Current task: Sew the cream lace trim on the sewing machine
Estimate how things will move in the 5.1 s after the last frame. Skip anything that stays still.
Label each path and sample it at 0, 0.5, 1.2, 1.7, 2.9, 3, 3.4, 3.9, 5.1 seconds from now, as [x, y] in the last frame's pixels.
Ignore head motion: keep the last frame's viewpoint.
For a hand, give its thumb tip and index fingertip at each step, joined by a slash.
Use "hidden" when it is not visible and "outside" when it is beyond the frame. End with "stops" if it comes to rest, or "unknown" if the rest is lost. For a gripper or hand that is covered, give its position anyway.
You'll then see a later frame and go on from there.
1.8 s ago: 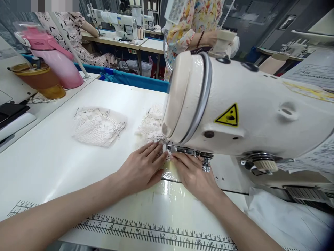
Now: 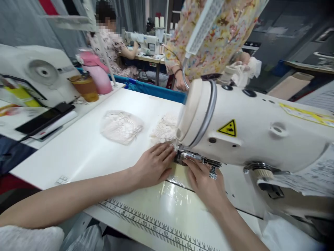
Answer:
cream lace piece: [122, 127] [122, 127] [166, 186] [165, 182] [167, 166] [163, 166] [168, 161] [169, 157] [170, 159]
left hand: [173, 168]/[176, 155] [125, 122]/[122, 127] [175, 198]/[181, 189] [173, 171]/[178, 161] [170, 177]/[175, 164] [158, 202]/[167, 174] [161, 173]/[161, 167] [170, 163]/[168, 168] [168, 169]/[178, 161]
right hand: [192, 166]/[184, 159] [193, 165]/[186, 159] [194, 172]/[180, 165] [191, 170]/[179, 164] [189, 169]/[179, 164] [189, 170]/[179, 165] [180, 173]/[174, 173] [182, 170]/[174, 169] [184, 171]/[177, 168]

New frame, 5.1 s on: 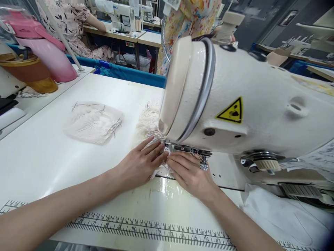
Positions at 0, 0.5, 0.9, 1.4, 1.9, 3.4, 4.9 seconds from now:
cream lace piece: [158, 153] [155, 152] [154, 151] [156, 147] [158, 148] [154, 149] [153, 148]
left hand: [157, 164]/[167, 154] [152, 161]/[165, 156] [151, 159]/[163, 153] [155, 166]/[162, 151] [156, 165]/[163, 152] [151, 159]/[157, 158] [150, 168]/[162, 153]
right hand: [174, 164]/[166, 162] [168, 164]/[161, 164] [166, 162]/[159, 162] [170, 162]/[163, 163] [175, 163]/[167, 161] [167, 164]/[162, 166] [163, 172]/[158, 176]

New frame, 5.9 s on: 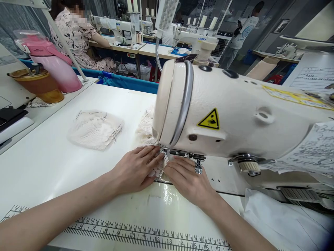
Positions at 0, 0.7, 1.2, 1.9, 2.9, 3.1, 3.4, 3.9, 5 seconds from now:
cream lace piece: [154, 153] [147, 149] [147, 144] [146, 140] [147, 138] [147, 136] [146, 135] [146, 133] [146, 137]
left hand: [155, 172]/[162, 156] [157, 169]/[161, 164] [155, 166]/[160, 159] [156, 167]/[163, 157] [154, 164]/[161, 155] [157, 165]/[162, 155] [158, 165]/[162, 154] [158, 165]/[160, 152] [98, 130]/[97, 134]
right hand: [172, 169]/[166, 172] [168, 170]/[162, 171] [166, 171]/[162, 168] [168, 168]/[165, 160] [168, 164]/[165, 156] [167, 165]/[164, 157] [166, 167]/[165, 156] [169, 164]/[168, 156] [174, 161]/[172, 156]

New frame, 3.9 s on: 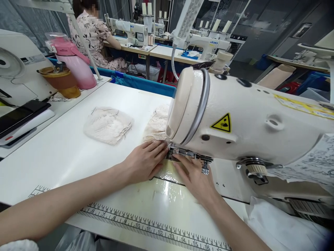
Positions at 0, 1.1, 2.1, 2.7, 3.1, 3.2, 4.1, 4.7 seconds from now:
cream lace piece: [108, 125] [113, 126] [154, 194] [159, 182] [158, 187] [158, 187] [159, 181] [159, 181]
left hand: [164, 164]/[167, 152] [112, 126]/[110, 129] [164, 165]/[162, 163] [170, 174]/[174, 160] [168, 178]/[173, 165] [168, 177]/[173, 164] [171, 171]/[175, 159] [171, 173]/[175, 162]
right hand: [176, 163]/[174, 156] [180, 161]/[178, 156] [189, 160]/[179, 155] [182, 164]/[174, 154] [183, 167]/[172, 158] [181, 167]/[172, 159] [181, 163]/[173, 154] [187, 166]/[175, 161]

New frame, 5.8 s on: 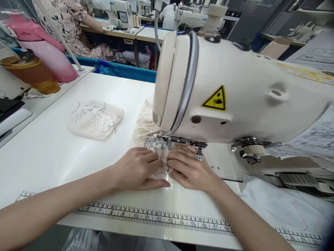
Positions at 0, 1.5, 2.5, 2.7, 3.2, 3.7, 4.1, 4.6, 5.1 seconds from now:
cream lace piece: [157, 156] [155, 149] [150, 146] [150, 145] [151, 143] [151, 141] [151, 140] [149, 137] [149, 136]
left hand: [167, 174]/[159, 169] [152, 162]/[163, 159] [146, 160]/[158, 152] [147, 161]/[161, 148] [155, 163]/[165, 150] [158, 160]/[166, 147] [154, 157]/[162, 152] [154, 157]/[163, 148] [154, 159]/[162, 147]
right hand: [172, 166]/[167, 166] [172, 160]/[165, 161] [167, 158]/[160, 159] [167, 157]/[163, 157] [173, 153]/[167, 153] [173, 150]/[168, 151] [172, 155]/[162, 153] [166, 158]/[158, 159] [168, 157]/[161, 160]

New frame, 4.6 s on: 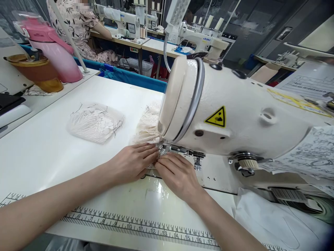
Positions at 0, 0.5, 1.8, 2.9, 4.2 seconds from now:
cream lace piece: [149, 143] [148, 142] [151, 141] [150, 137] [148, 134]
left hand: [152, 164]/[162, 155] [152, 165]/[161, 153] [156, 166]/[165, 157] [155, 165]/[161, 153] [159, 164]/[163, 152]
right hand: [164, 165]/[156, 166] [166, 165]/[159, 167] [175, 161]/[165, 160] [172, 165]/[160, 162] [176, 162]/[166, 154]

